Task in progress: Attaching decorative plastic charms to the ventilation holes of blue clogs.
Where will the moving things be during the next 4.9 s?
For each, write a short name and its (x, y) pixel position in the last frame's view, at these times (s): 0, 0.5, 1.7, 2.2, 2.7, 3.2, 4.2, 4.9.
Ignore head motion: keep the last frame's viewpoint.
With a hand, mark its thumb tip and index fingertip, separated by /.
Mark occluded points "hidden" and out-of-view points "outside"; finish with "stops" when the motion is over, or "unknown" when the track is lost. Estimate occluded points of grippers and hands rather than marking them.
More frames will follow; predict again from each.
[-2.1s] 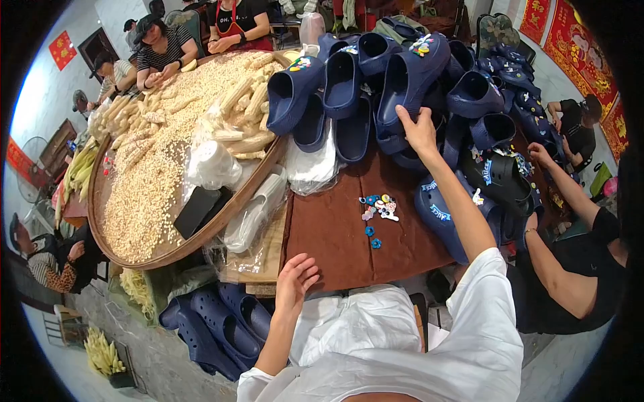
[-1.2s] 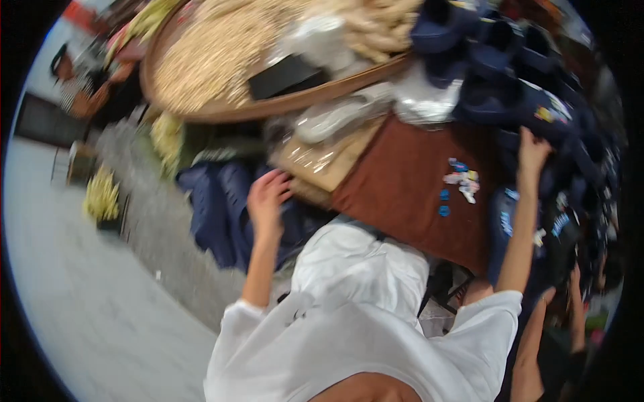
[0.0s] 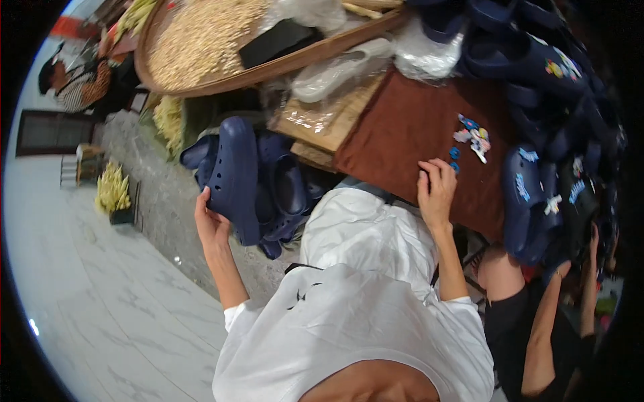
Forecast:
navy clog with ventilation holes: (235, 179) (405, 164) (402, 163) (392, 165) (383, 167) (390, 157) (403, 154) (395, 157)
white long-eared puppy charm: (479, 150) (479, 150) (456, 143) (425, 146) (426, 156) (421, 142) (422, 142) (414, 138)
left hand: (204, 189)/(210, 184) (383, 187)/(386, 167) (416, 159)/(418, 144) unknown
right hand: (423, 173)/(423, 164) (457, 175)/(457, 169) (464, 146)/(464, 136) (434, 147)/(436, 138) (432, 157)/(434, 147) (416, 159)/(425, 131) (418, 152)/(426, 132) (461, 144)/(465, 141)

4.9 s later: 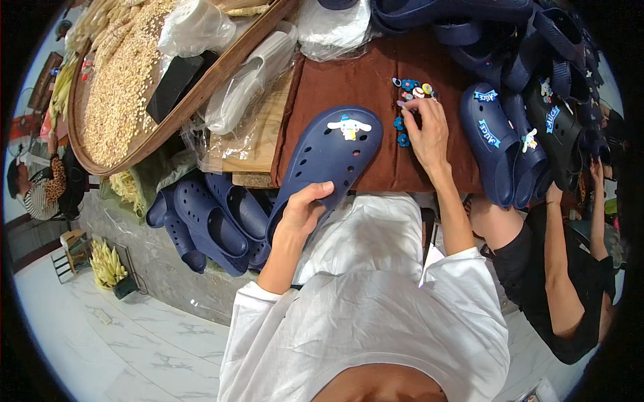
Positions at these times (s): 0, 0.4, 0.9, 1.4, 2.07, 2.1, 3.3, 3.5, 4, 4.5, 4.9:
white long-eared puppy charm: (349, 127) (349, 124) (350, 125) (353, 125) (352, 125) (352, 125) (347, 134) (337, 132) (350, 125) stops
purple cartoon charm: (402, 104) (364, 132) (364, 134) (361, 146) (360, 149) (360, 149) (356, 162) (349, 155) (364, 148) stops
small lavender and white charm: (418, 107) (418, 107) (418, 107) (418, 107) (418, 107) (418, 107) (418, 107) (418, 107) (419, 106) (368, 138) (370, 140)
left hand: (325, 186)/(330, 169) (328, 186)/(326, 186) (330, 193)/(332, 191) (334, 197)/(335, 196) (339, 198)/(337, 192) (339, 199)/(338, 192) (328, 203)/(327, 201) (318, 197)/(321, 186) (335, 186)/(335, 185) (342, 191)/(340, 192) (346, 193)/(344, 198)
right hand: (406, 111)/(410, 107) (373, 143)/(375, 136) (375, 148)/(369, 139) (373, 158)/(366, 152) (376, 160)/(363, 149) (376, 160)/(363, 149) (357, 167)/(364, 155) (397, 143)/(392, 138) (416, 109)/(423, 105) (372, 137)/(371, 133) (372, 134)/(381, 119)

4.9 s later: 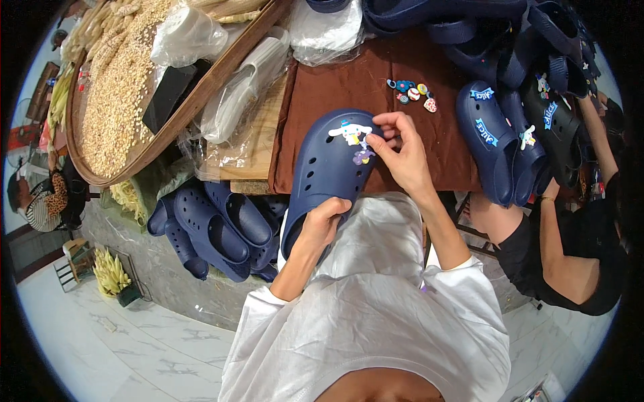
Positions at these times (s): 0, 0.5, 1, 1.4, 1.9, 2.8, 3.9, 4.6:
navy clog with ventilation holes: (328, 176) (332, 175) (330, 176) (328, 177) (330, 176) (329, 177) (326, 192) (332, 201)
white long-eared puppy charm: (350, 132) (354, 133) (351, 134) (350, 133) (349, 132) (357, 135) (380, 146) (385, 164)
purple cartoon charm: (362, 157) (364, 159) (362, 159) (361, 158) (362, 156) (366, 161) (383, 177) (387, 195)
small lavender and white charm: (366, 144) (370, 143) (366, 144) (364, 142) (365, 140) (373, 145) hidden (394, 185)
pink and teal candy charm: (402, 98) (402, 98) (402, 98) (402, 98) (402, 98) (403, 99) (359, 149) (367, 167)
left hand: (343, 198)/(342, 203) (338, 199)/(336, 199) (343, 201)/(343, 198) (341, 198)/(339, 208) (338, 196)/(337, 205) (341, 199)/(340, 193) (362, 222)/(359, 208) (359, 236)/(360, 217)
right hand: (368, 137)/(376, 122) (380, 141)/(386, 121) (371, 147)/(373, 138) (370, 145)/(373, 138) (376, 146)/(375, 135) (405, 102)/(409, 97) (362, 151)/(361, 119) (370, 174)/(362, 141)

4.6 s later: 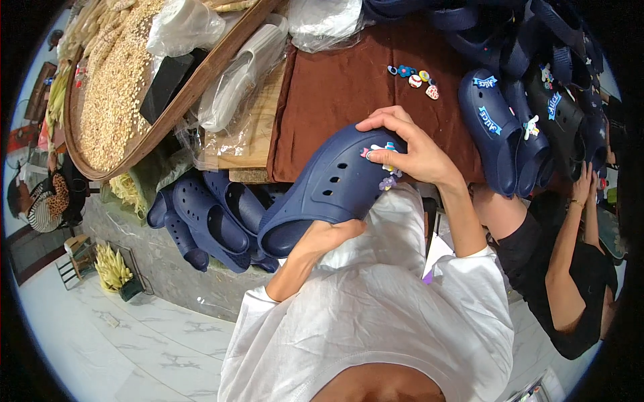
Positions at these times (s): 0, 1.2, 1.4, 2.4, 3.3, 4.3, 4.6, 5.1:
navy clog with ventilation holes: (332, 189) (331, 183) (332, 182) (339, 169) stops
white long-eared puppy charm: (386, 151) (380, 141) (377, 140) (376, 132) (367, 120) (364, 122) stops
purple cartoon charm: (388, 183) (382, 172) (381, 171) (381, 159) (378, 146) (375, 148) stops
small lavender and white charm: (395, 172) hidden hidden (389, 145) (383, 131) (380, 133) stops
pink and teal candy charm: (367, 153) (357, 143) (356, 141) (351, 131) (343, 125) stops
small light blue heart charm: (392, 70) (392, 70) (392, 70) hidden (372, 163) (367, 167) stops
left hand: (360, 225)/(361, 206) (360, 215)/(357, 192) (358, 212)/(356, 189) (352, 184)/(348, 160) (350, 171)/(354, 161) (351, 181)/(350, 171) (351, 179)/(350, 172) (348, 179)/(345, 163)
right hand: (371, 161)/(362, 128) (371, 140)/(376, 130) (366, 145)/(371, 130) (384, 73)/(390, 66) (376, 162)/(375, 154) (373, 173)/(371, 164) (374, 173)/(373, 162) (402, 137)/(405, 124)

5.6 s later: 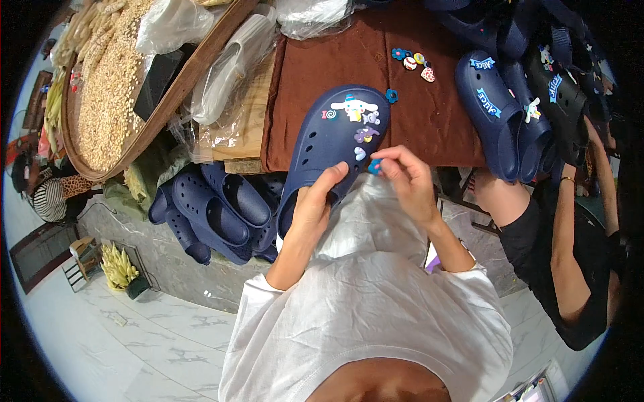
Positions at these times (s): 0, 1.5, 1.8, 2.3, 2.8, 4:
navy clog with ventilation holes: (332, 153) (329, 158) (329, 155) (330, 155) (329, 153) (320, 169)
blue flower charm: (375, 166) (352, 173) (351, 176) (349, 178) (352, 178) (360, 199)
red and white heart charm: (428, 74) (428, 74) (428, 74) (428, 74) (428, 72) (348, 151)
left hand: (343, 169)/(338, 152) (352, 180)/(346, 170) (334, 183)/(332, 159) (321, 187)/(325, 170) (301, 175)/(318, 171) (333, 169)/(342, 151)
right hand: (383, 162)/(375, 157) (359, 173)/(361, 170) (363, 170)/(364, 167) (394, 100)/(395, 89) (426, 77)/(425, 68) (358, 146)/(352, 137)

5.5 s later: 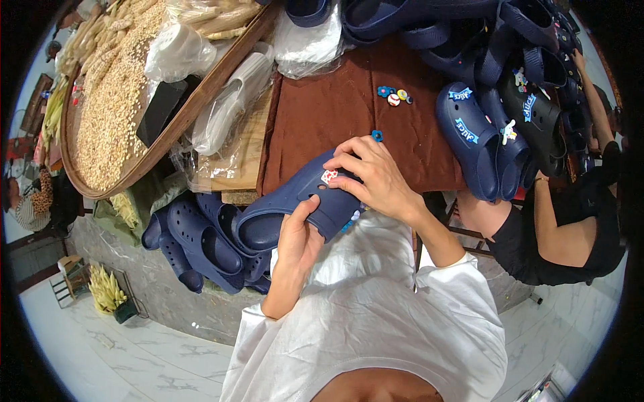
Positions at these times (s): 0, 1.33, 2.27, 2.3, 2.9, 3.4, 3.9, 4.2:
navy clog with ventilation holes: (307, 199) (316, 194) (311, 194) (311, 194) (315, 193) stops
small round pale blue charm: (410, 100) (392, 118) hidden hidden (323, 190) (318, 186) (324, 183) (323, 185)
left hand: (315, 199)/(322, 182) (309, 195)/(318, 183) (321, 192)/(319, 179) (322, 192)/(318, 179) (320, 192)/(314, 179) (306, 191)/(314, 183) (301, 205)/(308, 190) (302, 204)/(307, 187)
right hand: (334, 184)/(332, 169) (393, 121)/(395, 116) (333, 195)/(328, 184) (334, 195)/(328, 184) (338, 195)/(329, 186) (383, 164)/(377, 157) (406, 102)/(405, 87) (404, 98)/(404, 87)

